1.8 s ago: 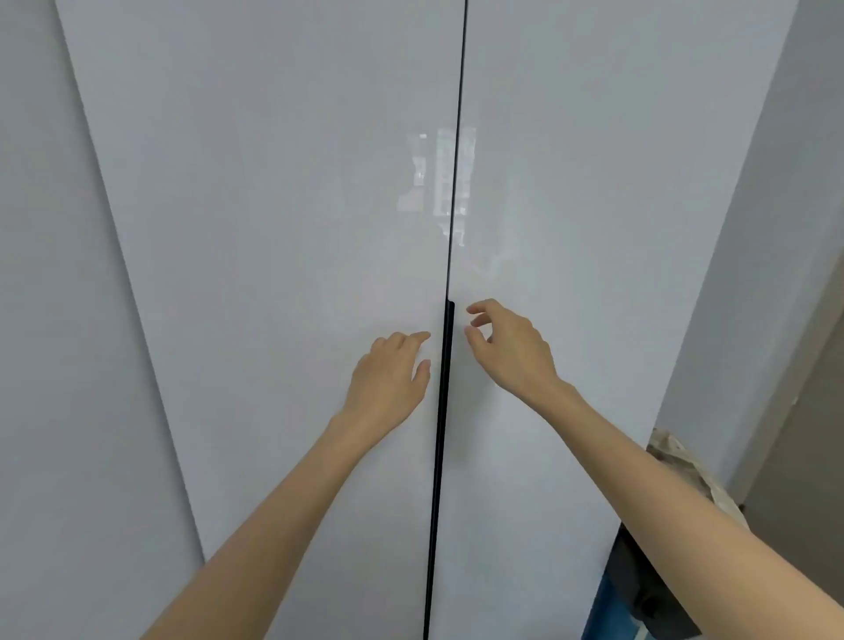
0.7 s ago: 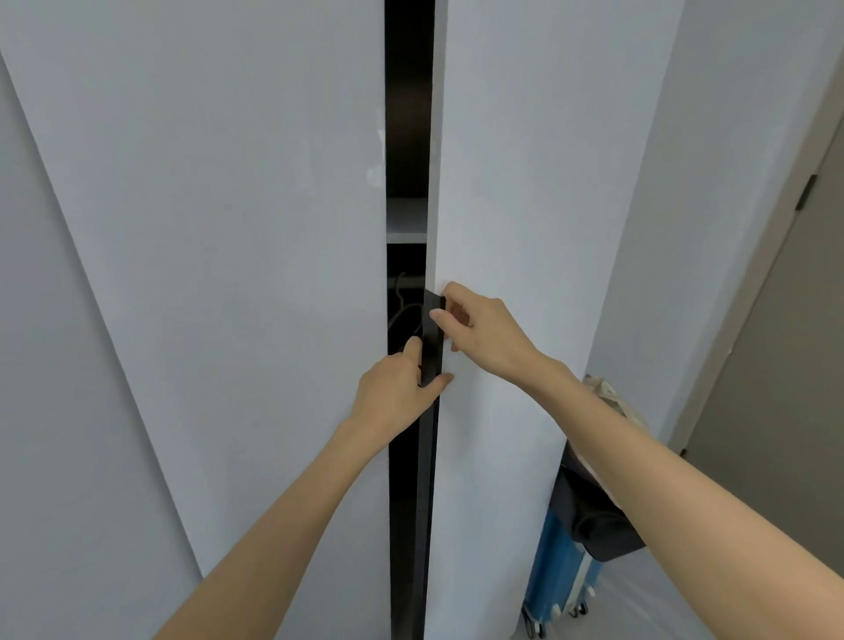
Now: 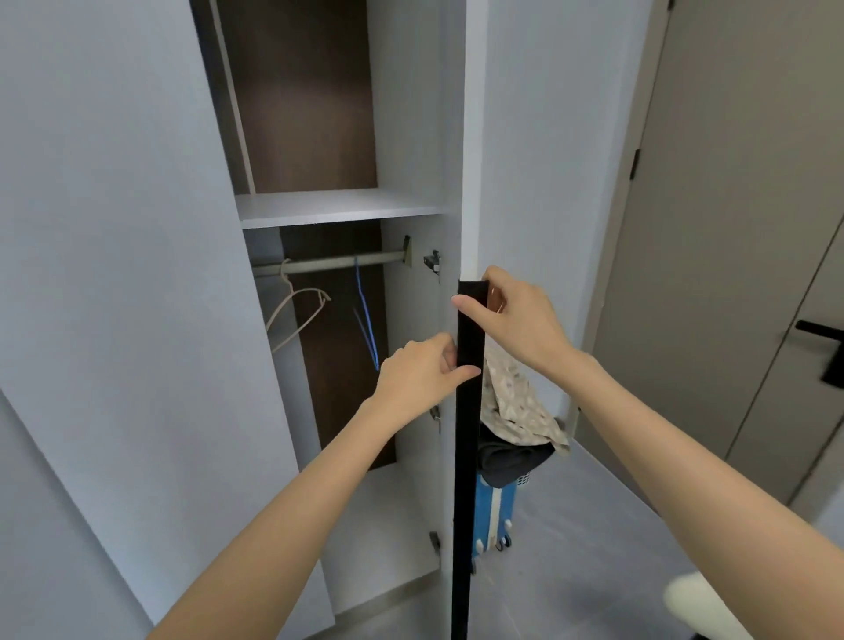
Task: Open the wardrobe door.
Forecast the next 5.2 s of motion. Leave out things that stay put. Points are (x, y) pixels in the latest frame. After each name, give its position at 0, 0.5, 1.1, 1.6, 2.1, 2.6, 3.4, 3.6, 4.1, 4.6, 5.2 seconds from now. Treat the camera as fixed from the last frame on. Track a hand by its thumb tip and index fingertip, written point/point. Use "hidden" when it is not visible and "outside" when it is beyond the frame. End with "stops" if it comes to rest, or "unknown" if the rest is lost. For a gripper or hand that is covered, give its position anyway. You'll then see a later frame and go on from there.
white wardrobe door with black handle: (462, 264) (505, 276) (500, 266) stops
plain white wardrobe door: (132, 317) (132, 317) (132, 317) (132, 317) (132, 299) (134, 311) (52, 371) outside outside outside outside
left hand: (477, 365)/(450, 364) (553, 364)/(550, 354) (390, 351)/(388, 330) (216, 329)/(172, 288) (216, 335)/(169, 291) (233, 349)/(171, 303) (125, 436)/(27, 396) (17, 484)/outside outside outside (83, 439)/(50, 405)
right hand: (455, 295)/(491, 306) (572, 282)/(583, 292) (474, 320)/(478, 306) (257, 292)/(267, 273) (227, 266)/(251, 261) (222, 279)/(243, 269) (40, 358)/(64, 354) outside outside outside (152, 367)/(151, 369)

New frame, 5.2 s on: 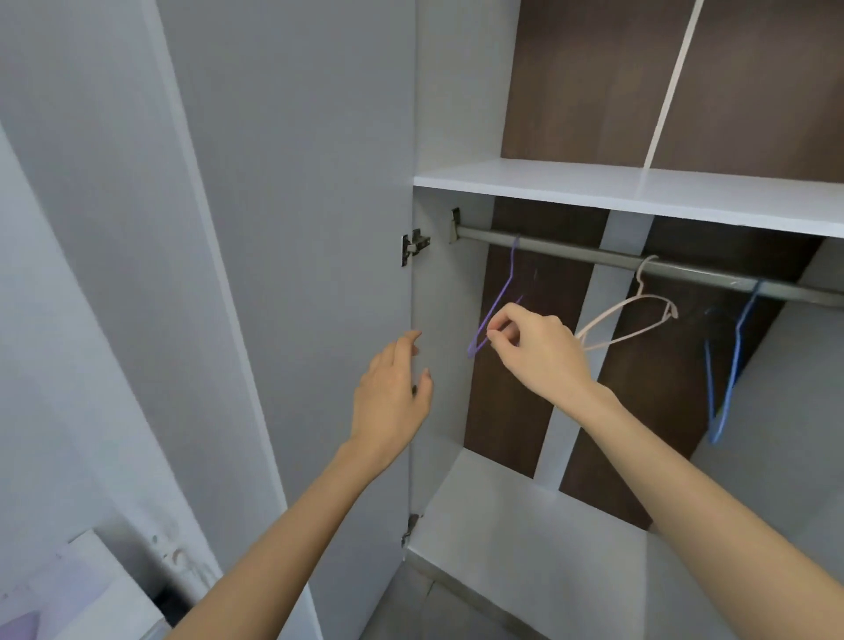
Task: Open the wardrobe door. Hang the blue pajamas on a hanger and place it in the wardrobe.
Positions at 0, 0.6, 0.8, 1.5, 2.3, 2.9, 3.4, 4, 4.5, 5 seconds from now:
purple hanger: (501, 293) (501, 293) (501, 293) (500, 279) (526, 383) (536, 609) outside hidden hidden hidden
left hand: (424, 366)/(417, 327) (488, 317)/(476, 298) (493, 315)/(485, 300) (492, 310)/(494, 291) (475, 369)/(471, 344) (488, 522)/(494, 523) outside unknown
right hand: (491, 331)/(490, 332) (518, 304)/(520, 292) (513, 295)/(517, 286) (503, 280)/(507, 270) (523, 354)/(515, 345) (584, 592)/(552, 569) outside unknown

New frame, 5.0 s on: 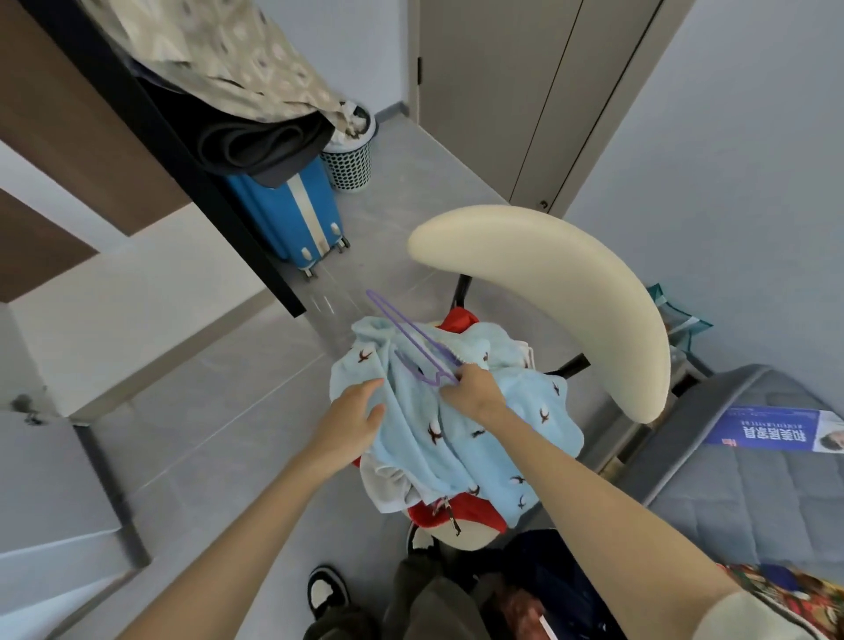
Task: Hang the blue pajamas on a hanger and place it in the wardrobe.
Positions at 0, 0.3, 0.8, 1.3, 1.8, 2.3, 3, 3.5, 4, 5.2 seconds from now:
purple hanger: (429, 354) (491, 411) (509, 394) (487, 380) (464, 348) (525, 336) hidden hidden hidden hidden
light blue pajama top: (448, 422) (448, 424) (444, 423) (442, 431) (444, 432) (449, 431) hidden hidden outside hidden
left hand: (383, 400)/(380, 372) (391, 397)/(389, 355) (403, 434)/(418, 395) (386, 424)/(397, 438) (393, 365)/(382, 327) (379, 332)/(377, 316) unknown
right hand: (448, 390)/(454, 394) (483, 458)/(513, 442) (515, 369)/(497, 387) (449, 397)/(478, 374) (472, 401)/(480, 388) (482, 381)/(503, 372) unknown

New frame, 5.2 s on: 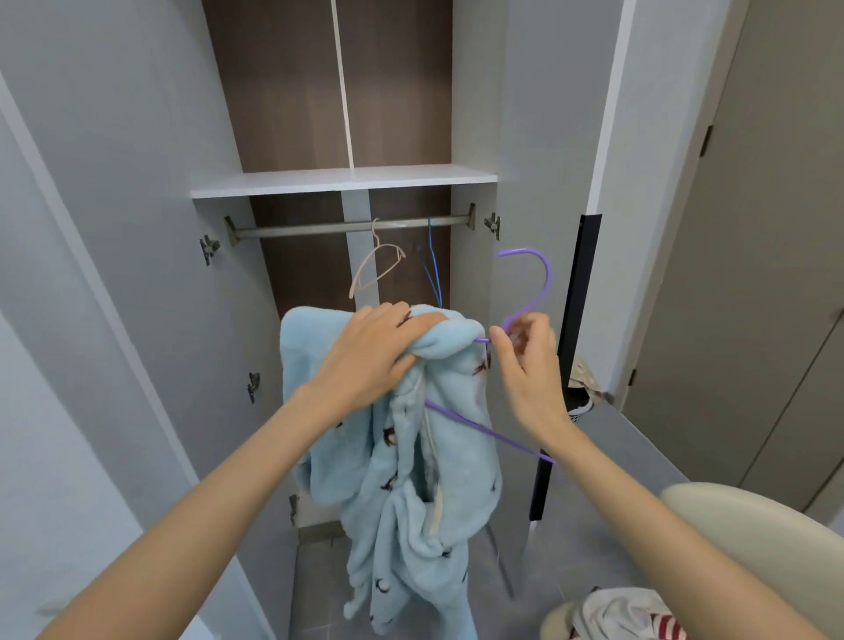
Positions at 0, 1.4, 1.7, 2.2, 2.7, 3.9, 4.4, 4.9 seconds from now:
purple hanger: (494, 369) (360, 374) (378, 396) (439, 401) (441, 371) (381, 424) (397, 363) (475, 346)
light blue pajama top: (396, 455) (378, 490) (316, 518) (327, 503) (385, 513) (364, 545) (423, 504) (434, 496)
left hand: (410, 344)/(432, 315) (285, 400)/(308, 368) (329, 404)/(337, 386) (397, 384)/(404, 368) (435, 381)/(431, 347) (369, 423)/(374, 393) (388, 350)/(385, 331) (343, 311)/(345, 307)
right hand: (496, 329)/(501, 336) (500, 410)/(546, 437) (509, 405)/(512, 405) (439, 390)/(445, 417) (453, 382)/(450, 372) (496, 441)/(498, 439) (471, 377)/(485, 339) (501, 360)/(505, 345)

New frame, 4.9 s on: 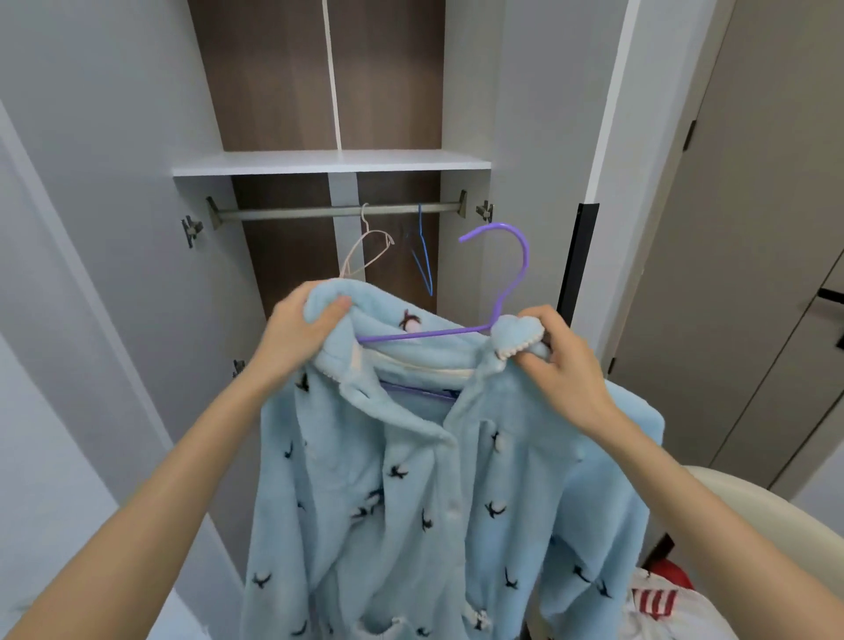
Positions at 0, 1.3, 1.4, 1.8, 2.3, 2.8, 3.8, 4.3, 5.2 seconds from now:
purple hanger: (481, 333) (461, 403) (448, 404) (424, 395) (462, 441) (452, 424) (396, 376) (389, 348) (323, 256)
light blue pajama top: (442, 482) (398, 512) (403, 514) (418, 523) (425, 522) (440, 524) (367, 493) (372, 485) (349, 343)
left hand: (346, 296)/(346, 292) (391, 392)/(402, 389) (370, 400)/(387, 389) (366, 382)/(369, 389) (393, 419)/(408, 412) (389, 396)/(400, 398) (316, 374)/(306, 372) (327, 339)/(321, 337) (300, 245)/(299, 245)
right hand: (508, 346)/(512, 331) (481, 403)/(502, 425) (490, 364)/(478, 385) (484, 432)/(476, 420) (459, 367)/(440, 398) (463, 407)/(457, 409) (434, 419)/(438, 384) (399, 359)/(417, 376) (324, 266)/(332, 273)

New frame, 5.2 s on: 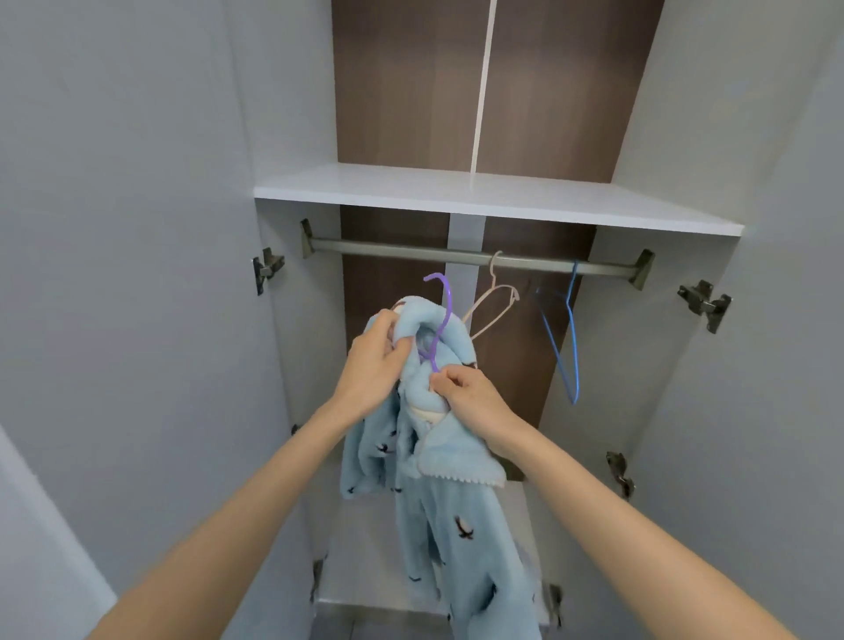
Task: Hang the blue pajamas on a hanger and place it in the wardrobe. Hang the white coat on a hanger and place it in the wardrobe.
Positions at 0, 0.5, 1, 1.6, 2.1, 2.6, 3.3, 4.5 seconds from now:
purple hanger: (435, 356) (396, 286) (386, 274) (389, 287) stops
light blue pajama top: (442, 468) (395, 399) (368, 387) (380, 399) (391, 388) (388, 407) stops
pale pink hanger: (492, 306) (492, 306) (492, 306) (492, 306) (492, 306) (480, 318) (519, 342) outside
left hand: (402, 334)/(401, 333) (354, 299)/(358, 290) (363, 294)/(365, 288) (374, 315)/(372, 310) (400, 303)/(392, 284) (397, 322)/(396, 300) (453, 330)/(452, 301) outside
right hand: (434, 375)/(444, 394) (393, 300)/(391, 308) (379, 283)/(376, 290) (383, 293)/(380, 301) (456, 290)/(471, 275) (459, 317)/(477, 309) (529, 348)/(516, 342) outside

